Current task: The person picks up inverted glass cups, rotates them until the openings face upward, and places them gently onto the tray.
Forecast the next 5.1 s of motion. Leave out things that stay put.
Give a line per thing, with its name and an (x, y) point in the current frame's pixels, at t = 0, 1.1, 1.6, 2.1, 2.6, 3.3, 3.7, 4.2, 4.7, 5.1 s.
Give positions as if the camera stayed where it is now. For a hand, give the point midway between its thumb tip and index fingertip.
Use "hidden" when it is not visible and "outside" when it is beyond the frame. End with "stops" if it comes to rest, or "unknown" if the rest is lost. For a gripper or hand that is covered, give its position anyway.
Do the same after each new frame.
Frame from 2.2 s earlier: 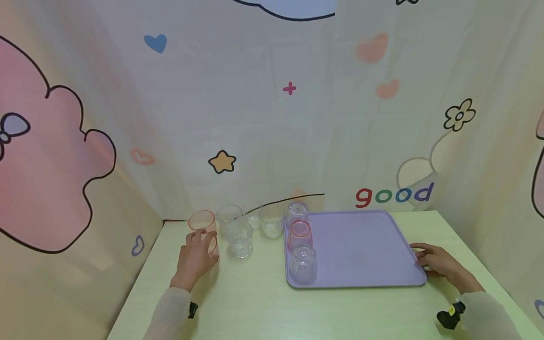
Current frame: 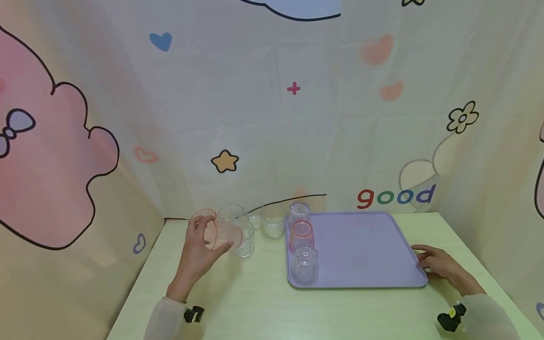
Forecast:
pink glass cup: (223, 235) (247, 227) (258, 226) (269, 228) (276, 230) (280, 234) (287, 237) (295, 240) (301, 244) (303, 244)
left hand: (231, 227) (246, 218) (255, 217) (266, 219) (271, 220) (276, 224) (282, 228) (288, 231) (294, 233) (296, 233)
right hand: (408, 250) (408, 250) (409, 250) (409, 249) (405, 239) (362, 226) (341, 230) (320, 236) (313, 238) (310, 239)

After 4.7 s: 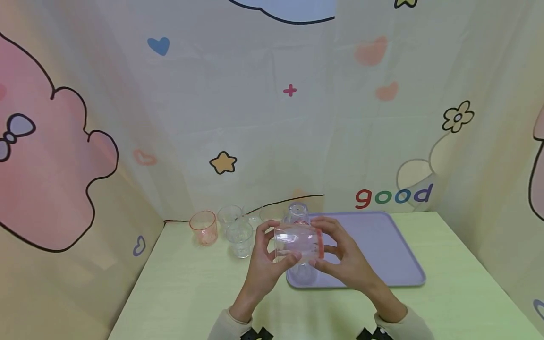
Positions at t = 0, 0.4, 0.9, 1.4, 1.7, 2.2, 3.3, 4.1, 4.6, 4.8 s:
pink glass cup: (298, 244) (301, 243) (307, 238) (319, 229) (327, 222) (330, 215) (333, 216) (328, 217) (323, 218) (321, 219)
left hand: (292, 233) (294, 233) (285, 230) (277, 229) (275, 233) (280, 243) (289, 252) stops
right hand: (311, 237) (308, 238) (315, 232) (325, 223) (330, 217) (332, 209) (332, 208) (327, 210) (322, 211) (320, 211)

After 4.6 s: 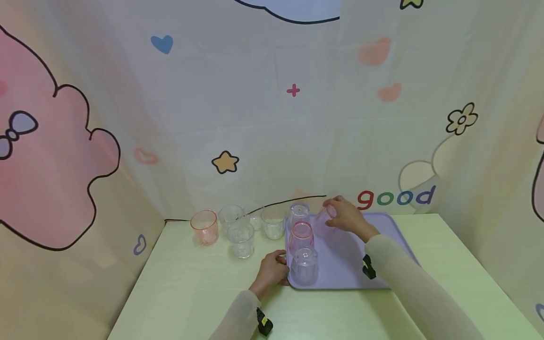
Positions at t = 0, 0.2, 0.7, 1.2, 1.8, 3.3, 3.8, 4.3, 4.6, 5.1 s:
right hand: (324, 211) (322, 212) (318, 210) (316, 208) (319, 205) (364, 220) (379, 228) (392, 238) (396, 241) (401, 244)

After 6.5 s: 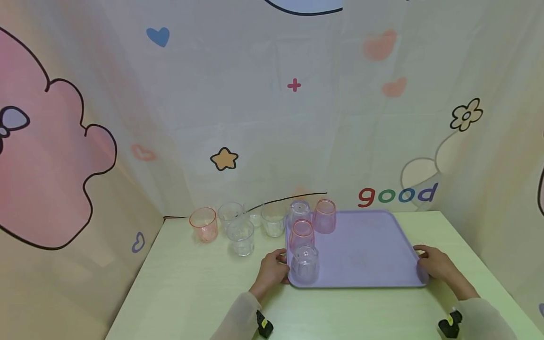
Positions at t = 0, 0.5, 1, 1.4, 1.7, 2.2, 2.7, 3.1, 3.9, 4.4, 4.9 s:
left hand: (289, 254) (289, 253) (287, 252) (284, 249) (282, 244) (272, 238) (252, 227) (233, 219) (222, 215) stops

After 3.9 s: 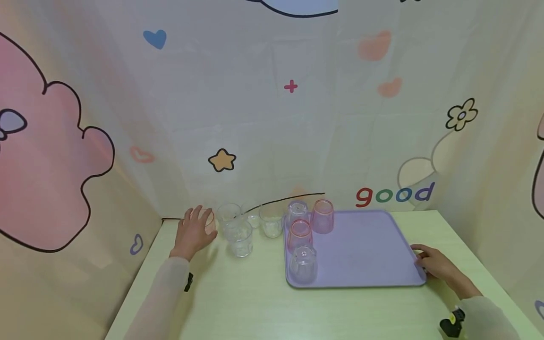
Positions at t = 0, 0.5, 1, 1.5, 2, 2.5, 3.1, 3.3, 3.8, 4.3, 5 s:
pink glass cup: (203, 225) (203, 225) (204, 224) (204, 224) (204, 221) (203, 220) (204, 222) (206, 223) (220, 226) (234, 229) (247, 234)
left hand: (220, 217) (222, 216) (221, 217) (220, 216) (218, 211) (215, 211) (215, 215) (216, 215) (228, 217) (240, 223) (252, 225)
right hand: (407, 248) (407, 248) (407, 248) (407, 248) (407, 249) (407, 248) (407, 248) (407, 248) (407, 248) (407, 249) (398, 239)

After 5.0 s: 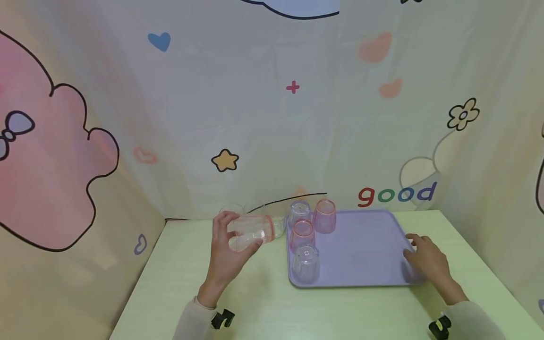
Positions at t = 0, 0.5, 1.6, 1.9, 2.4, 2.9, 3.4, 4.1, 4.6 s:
pink glass cup: (251, 232) (263, 233) (298, 241) (303, 243) (305, 245) (309, 242) (320, 236) (341, 229) (343, 228)
left hand: (255, 224) (267, 225) (294, 228) (298, 230) (300, 231) (296, 229) (283, 230) (282, 238) (283, 244)
right hand: (400, 239) (361, 226) (312, 238) (309, 240) (310, 240) (314, 238) (326, 232) (339, 225) (339, 223)

